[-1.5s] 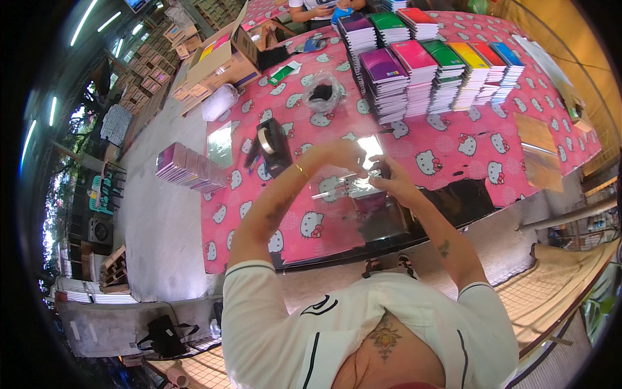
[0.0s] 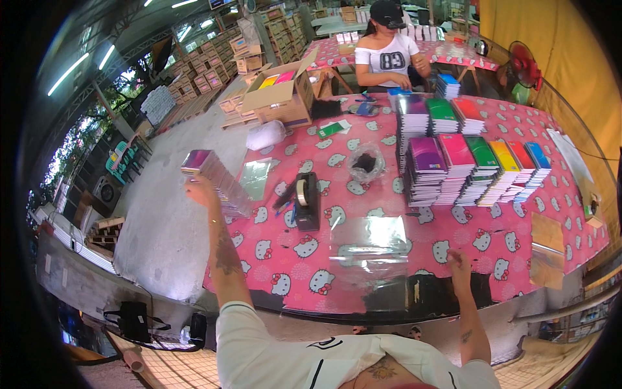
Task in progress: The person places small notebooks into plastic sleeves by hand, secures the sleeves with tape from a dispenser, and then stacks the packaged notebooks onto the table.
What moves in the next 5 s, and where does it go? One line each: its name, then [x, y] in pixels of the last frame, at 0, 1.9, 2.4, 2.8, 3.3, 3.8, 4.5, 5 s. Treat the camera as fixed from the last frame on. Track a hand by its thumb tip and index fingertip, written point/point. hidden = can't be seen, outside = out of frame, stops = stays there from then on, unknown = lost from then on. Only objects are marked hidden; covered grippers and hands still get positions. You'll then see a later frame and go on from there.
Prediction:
wrapped notebook pack with purple cover: [197, 161] [209, 166] stops
bundle of small spiral notebooks: hidden [500, 269] [501, 265] [488, 275] [487, 271] [487, 271] [486, 274] [494, 274]
pink notebook: [455, 150] [492, 280] [495, 272] hidden hidden hidden hidden hidden
green notebook: hidden [471, 151] [493, 153] [495, 282] [574, 252] [574, 252] hidden hidden
yellow notebook: [503, 156] [503, 156] [515, 159] [505, 269] [516, 266] [516, 266] hidden hidden
purple notebook: [427, 155] [427, 155] [427, 155] [427, 155] [427, 155] [427, 155] [482, 273] [451, 248]
left hand: [200, 170]/[194, 178] [497, 253]/[484, 255] [481, 169]/[484, 154] [497, 264]/[488, 259] [503, 185]/[507, 170] [452, 186]/[453, 162] [472, 292]/[480, 280] [464, 258]/[455, 250]
right hand: [451, 256]/[452, 249] [499, 255]/[492, 250] [507, 181]/[508, 171] [499, 258]/[491, 254] [531, 220]/[532, 210] [532, 187]/[533, 170] [499, 263]/[499, 258] [513, 260]/[515, 258]

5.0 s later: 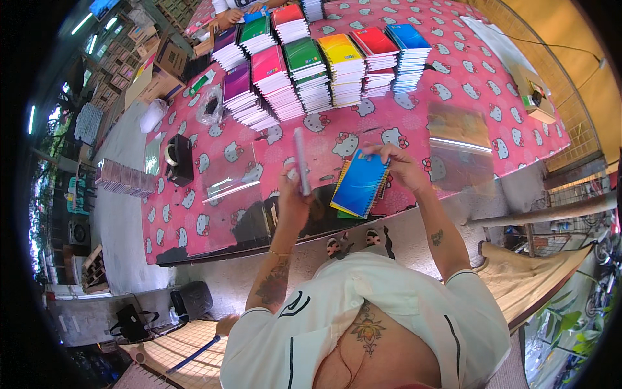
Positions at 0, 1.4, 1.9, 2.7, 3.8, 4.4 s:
bundle of small spiral notebooks: [361, 185] [328, 182] [327, 183] [229, 196] [231, 189] [231, 189]
clear plastic wrapping sheet: [233, 187] [233, 187] [233, 187] [233, 187] [236, 197] [232, 200]
left hand: [300, 174]/[297, 166] [331, 201]/[310, 163] [323, 204]/[312, 164] [220, 191]/[222, 194] [227, 233]/[225, 229] [223, 231]/[222, 227]
right hand: [384, 166]/[382, 163] [324, 203]/[343, 156] [321, 201]/[331, 171] [268, 189]/[262, 170] [264, 221]/[261, 217] [257, 221]/[256, 218]

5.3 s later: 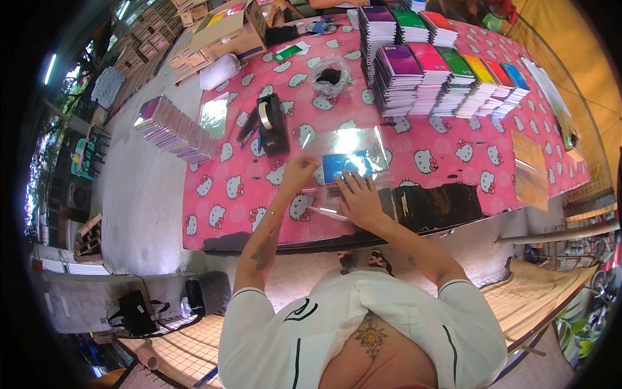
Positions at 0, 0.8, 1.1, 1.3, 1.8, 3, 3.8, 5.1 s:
left hand: [316, 163]/[313, 161] [341, 140]/[340, 138] [341, 139]/[341, 134] [342, 139]/[340, 135] [348, 172]/[349, 168] [265, 141]/[265, 143] [265, 137]/[268, 139] [334, 179]/[320, 169]
right hand: [341, 202]/[340, 178] [344, 203]/[340, 180] [344, 204]/[340, 180] [344, 202]/[339, 181] [340, 202]/[338, 181] [359, 189]/[356, 172] [358, 191]/[355, 173] [354, 186]/[355, 168]

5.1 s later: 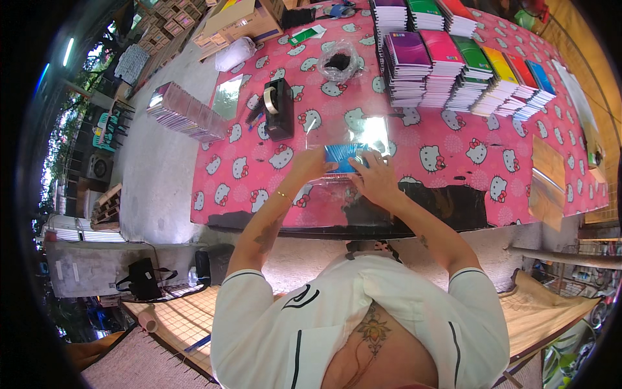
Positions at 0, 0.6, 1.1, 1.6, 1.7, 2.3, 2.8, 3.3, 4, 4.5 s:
bundle of small spiral notebooks: [346, 159] [347, 160] [340, 170] [342, 168] [341, 169] [343, 170] [346, 171] [348, 174] [348, 169] [345, 169]
clear plastic wrapping sheet: [346, 159] [347, 160] [337, 166] [338, 166] [337, 166] [343, 167] [346, 167] [348, 172] [348, 166] [345, 166]
left hand: [335, 167]/[323, 156] [339, 173]/[340, 160] [272, 124]/[268, 121] [268, 136]/[264, 132] [290, 142]/[289, 135] [329, 152]/[334, 146] [350, 149]/[342, 113] [342, 176]/[345, 161] [335, 140]/[326, 123] [277, 127]/[278, 128]
right hand: [352, 176]/[355, 158] [362, 124]/[360, 134] [355, 171]/[355, 160] [331, 171]/[332, 153] [330, 172]/[335, 152] [364, 175]/[373, 148] [360, 158]/[357, 144] [355, 173]/[353, 160] [357, 159]/[365, 138] [359, 159]/[367, 137]

